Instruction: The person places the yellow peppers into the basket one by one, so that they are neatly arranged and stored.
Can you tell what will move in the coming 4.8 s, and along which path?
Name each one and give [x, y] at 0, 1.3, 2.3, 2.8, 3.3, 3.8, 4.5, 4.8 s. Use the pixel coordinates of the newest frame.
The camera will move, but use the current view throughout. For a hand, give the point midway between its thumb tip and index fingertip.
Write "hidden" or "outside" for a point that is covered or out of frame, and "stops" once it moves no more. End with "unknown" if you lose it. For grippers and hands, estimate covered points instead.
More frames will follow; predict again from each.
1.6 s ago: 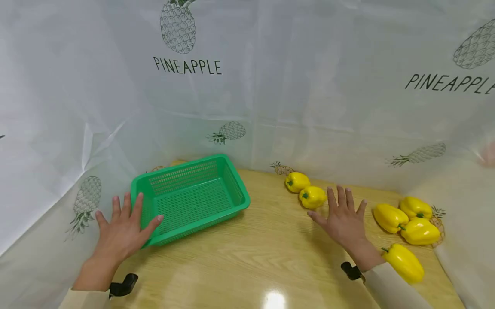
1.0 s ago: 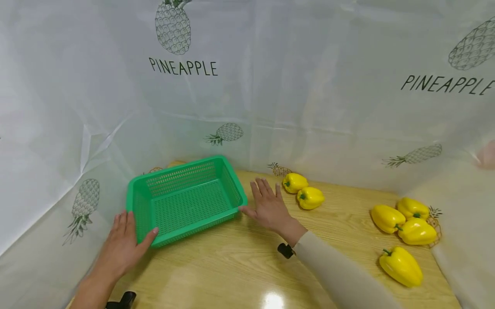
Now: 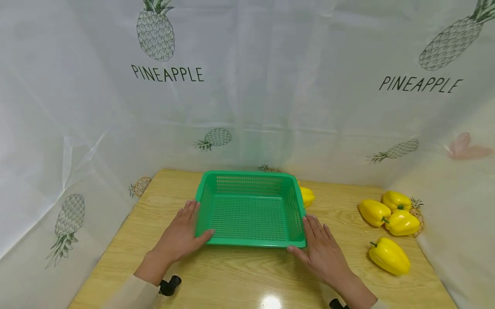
green plastic basket: [249, 209] [244, 216] [238, 216] [240, 220] stops
yellow bell pepper: [307, 197] [307, 197] [307, 197] [307, 197] [302, 198] [314, 205] stops
left hand: [203, 219] [196, 230] [187, 232] stops
right hand: [298, 234] [295, 244] [296, 232] [316, 198] [310, 196] [321, 208] [316, 213] [318, 214]

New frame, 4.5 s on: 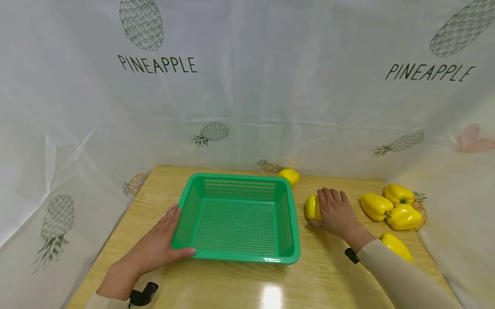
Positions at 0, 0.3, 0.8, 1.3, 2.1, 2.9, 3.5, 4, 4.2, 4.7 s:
yellow bell pepper: [314, 208] [314, 207] [316, 204] [318, 197] [283, 171] [217, 198] [212, 206] stops
right hand: [317, 210] [319, 210] [323, 205] [325, 200] [290, 176] [220, 202] [213, 210] stops

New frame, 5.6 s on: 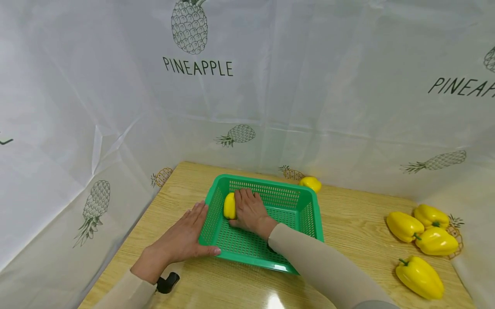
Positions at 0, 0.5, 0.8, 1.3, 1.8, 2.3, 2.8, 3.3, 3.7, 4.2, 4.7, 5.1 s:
yellow bell pepper: [311, 185] [311, 185] [311, 185] [311, 185] [311, 185] [317, 189] [323, 194] [341, 212] [344, 214] [341, 214] [341, 213] [343, 207]
right hand: [232, 210] [239, 206] [254, 196] [309, 171] [322, 180] [309, 188] [329, 197] [346, 213] [347, 216] [343, 215] [346, 217] [347, 214]

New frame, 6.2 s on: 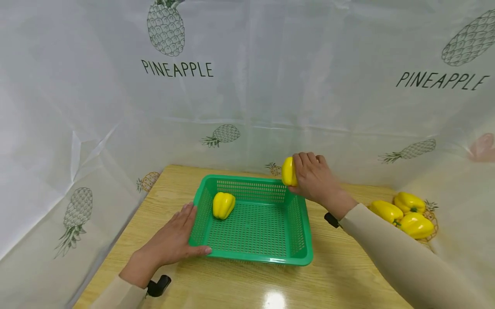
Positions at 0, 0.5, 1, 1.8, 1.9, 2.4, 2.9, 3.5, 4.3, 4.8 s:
yellow bell pepper: [289, 172] [248, 188] [245, 203] [245, 207] [245, 206] [245, 206] [244, 207] [250, 206] stops
right hand: [294, 176] [252, 191] [248, 206] [247, 212] [247, 212] [247, 211] [246, 210] [255, 199] [310, 190] [377, 222]

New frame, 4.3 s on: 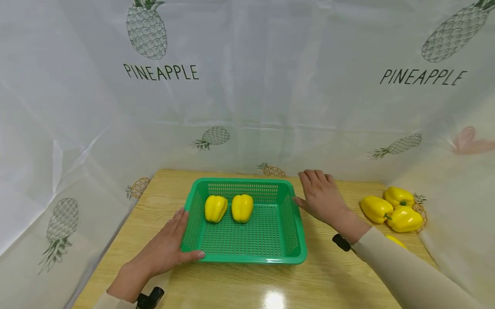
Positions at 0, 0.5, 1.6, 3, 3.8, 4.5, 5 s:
yellow bell pepper: [396, 243] [396, 243] [366, 238] [333, 220] [329, 220] [327, 212] [322, 204]
right hand: [301, 189] [367, 218] [372, 245] [343, 228] [336, 224] [335, 217] [330, 208]

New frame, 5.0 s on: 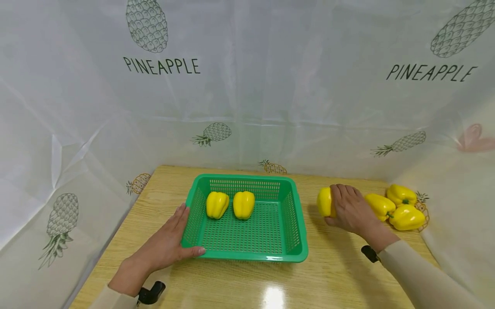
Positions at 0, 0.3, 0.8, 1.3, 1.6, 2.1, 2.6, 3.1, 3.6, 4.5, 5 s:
yellow bell pepper: [327, 203] [319, 186] [282, 186] [269, 195] [266, 200] [266, 205] stops
right hand: [333, 206] [324, 190] [286, 189] [273, 200] [269, 204] [269, 209] [269, 210] [269, 210] [269, 211] [268, 203] [301, 185]

